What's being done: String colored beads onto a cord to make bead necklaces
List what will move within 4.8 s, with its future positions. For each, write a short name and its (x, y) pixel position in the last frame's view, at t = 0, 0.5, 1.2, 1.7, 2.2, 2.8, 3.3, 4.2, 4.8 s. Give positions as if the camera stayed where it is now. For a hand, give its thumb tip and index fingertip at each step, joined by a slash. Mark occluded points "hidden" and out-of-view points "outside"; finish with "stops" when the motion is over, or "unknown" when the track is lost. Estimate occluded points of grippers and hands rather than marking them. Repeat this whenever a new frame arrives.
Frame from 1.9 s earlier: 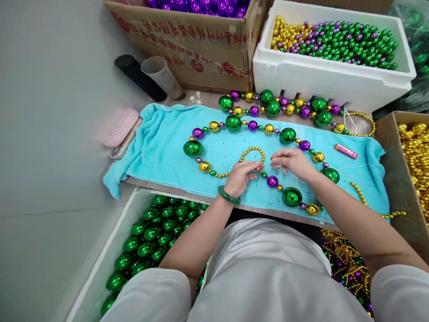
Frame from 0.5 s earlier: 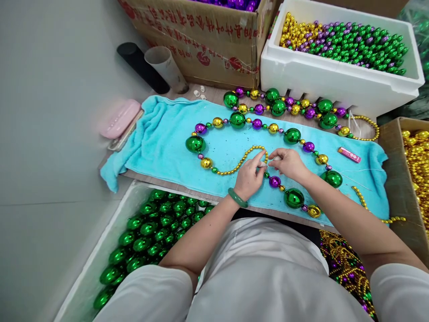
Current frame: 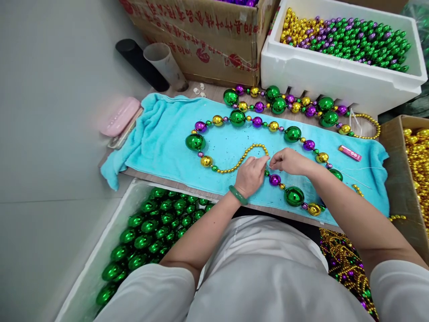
left hand: (265, 166)/(269, 159) (266, 169)/(271, 165) (264, 166)/(267, 166) (263, 165)/(268, 163) (265, 167)/(266, 161) (265, 166)/(265, 168) (264, 165)/(265, 166) (265, 170)/(267, 167) (243, 178)/(248, 181)
right hand: (273, 168)/(271, 170) (271, 170)/(271, 168) (269, 165)/(270, 161) (270, 166)/(270, 166) (269, 164)/(270, 165) (270, 163)/(269, 165) (270, 168)/(269, 172) (269, 166)/(269, 167) (292, 159)/(284, 156)

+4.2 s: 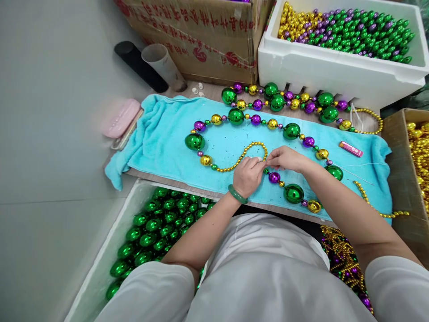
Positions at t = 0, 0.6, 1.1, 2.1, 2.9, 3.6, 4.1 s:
left hand: (264, 167)/(267, 165) (242, 176)/(248, 180) (250, 169)/(250, 172) (269, 160)/(264, 165) (270, 156)/(270, 149) (274, 153)/(274, 154) (271, 156)/(273, 153)
right hand: (268, 164)/(268, 165) (291, 156)/(283, 153) (299, 163)/(294, 167) (271, 155)/(270, 151) (281, 151)/(278, 146) (276, 152)/(275, 153) (276, 161)/(272, 162)

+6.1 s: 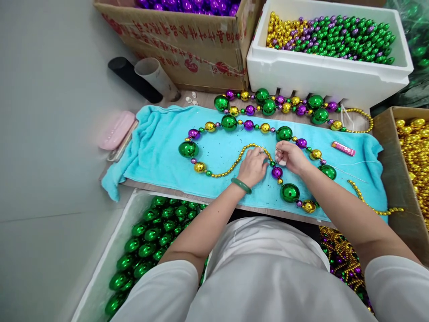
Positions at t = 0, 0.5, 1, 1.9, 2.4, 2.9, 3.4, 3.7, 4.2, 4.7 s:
green, purple and gold bead necklace: (261, 156) (261, 155) (260, 157) (260, 154) (283, 154) (275, 153) (270, 152) (272, 154) (270, 155) (268, 155)
small scissors with pale handles: hidden hidden hidden hidden hidden (352, 193) (360, 185) (335, 183) (336, 175) (335, 171)
left hand: (266, 163)/(268, 161) (263, 158)/(261, 164) (265, 152)/(260, 158) (275, 148)/(277, 149) (292, 163)/(287, 165) unknown
right hand: (276, 147)/(280, 147) (277, 148)/(281, 148) (277, 147)/(281, 147) (273, 148)/(277, 153) (314, 136)/(312, 140) (337, 181)/(344, 182) (354, 184)/(355, 184) (324, 188)/(321, 183) (315, 176)/(308, 175) (311, 170)/(308, 171)

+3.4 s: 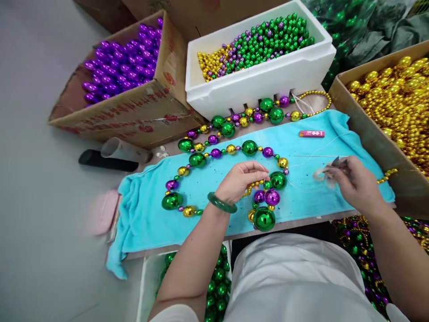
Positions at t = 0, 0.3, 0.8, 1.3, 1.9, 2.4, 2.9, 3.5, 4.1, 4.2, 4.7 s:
small scissors with pale handles: (331, 173) (296, 187) (293, 179) (290, 175) (292, 180) (289, 188) (288, 188) (289, 180) (366, 175) (361, 178) (335, 192)
left hand: (269, 176)/(265, 175) (273, 176)/(269, 176) (281, 183)/(277, 166) (281, 185)/(275, 170) (274, 177)/(272, 181) (274, 177)/(275, 181) (276, 178)/(276, 181) (282, 183)/(282, 188) (282, 192)/(285, 174) (281, 194)/(284, 172) (275, 186)/(275, 169)
right hand: (330, 172)/(332, 171) (295, 193)/(293, 187) (279, 185)/(279, 183) (275, 180)/(278, 180) (290, 176)/(284, 176) (285, 187)/(281, 193) (282, 188)/(278, 192) (285, 187)/(281, 179) (350, 178)/(351, 172) (332, 177)/(335, 169) (275, 192)/(277, 189)

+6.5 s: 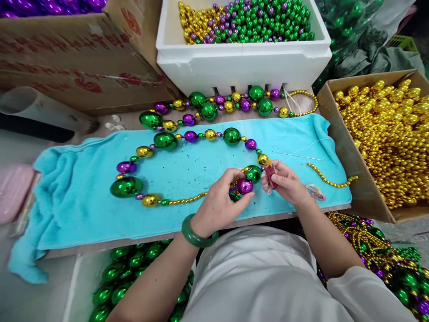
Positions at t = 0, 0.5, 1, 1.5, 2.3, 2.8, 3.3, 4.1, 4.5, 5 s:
pink lighter: (271, 176) (269, 178) (265, 178) (265, 176) (276, 169) (275, 177) (268, 180) (269, 180) (271, 176) (289, 158)
left hand: (250, 193)/(244, 180) (250, 199)/(249, 183) (252, 201)/(250, 184) (252, 202)/(251, 186) (249, 205)/(250, 188) (248, 206)/(249, 194) (249, 206)/(251, 195) (250, 206)/(252, 195) (249, 206)/(251, 195) (250, 203)/(244, 181)
right hand: (272, 176)/(267, 168) (268, 164)/(262, 183) (262, 169)/(259, 181) (263, 170)/(261, 182) (279, 159)/(271, 169) (277, 170)/(269, 181) (267, 176)/(265, 188) (269, 178)/(268, 186) (272, 171)/(270, 178) (240, 192)/(233, 164)

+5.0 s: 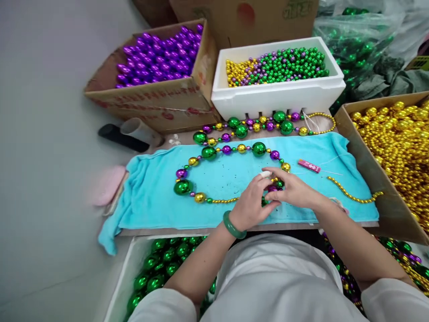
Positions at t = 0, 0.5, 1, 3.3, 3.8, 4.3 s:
green, purple and gold bead necklace: (233, 174) (240, 180) (234, 178) hidden hidden hidden
left hand: (276, 203)/(272, 182) (218, 186)/(221, 160) (248, 193)/(253, 169) unknown
right hand: (269, 192)/(263, 170) (268, 160)/(257, 131) (251, 124)/(216, 30) unknown

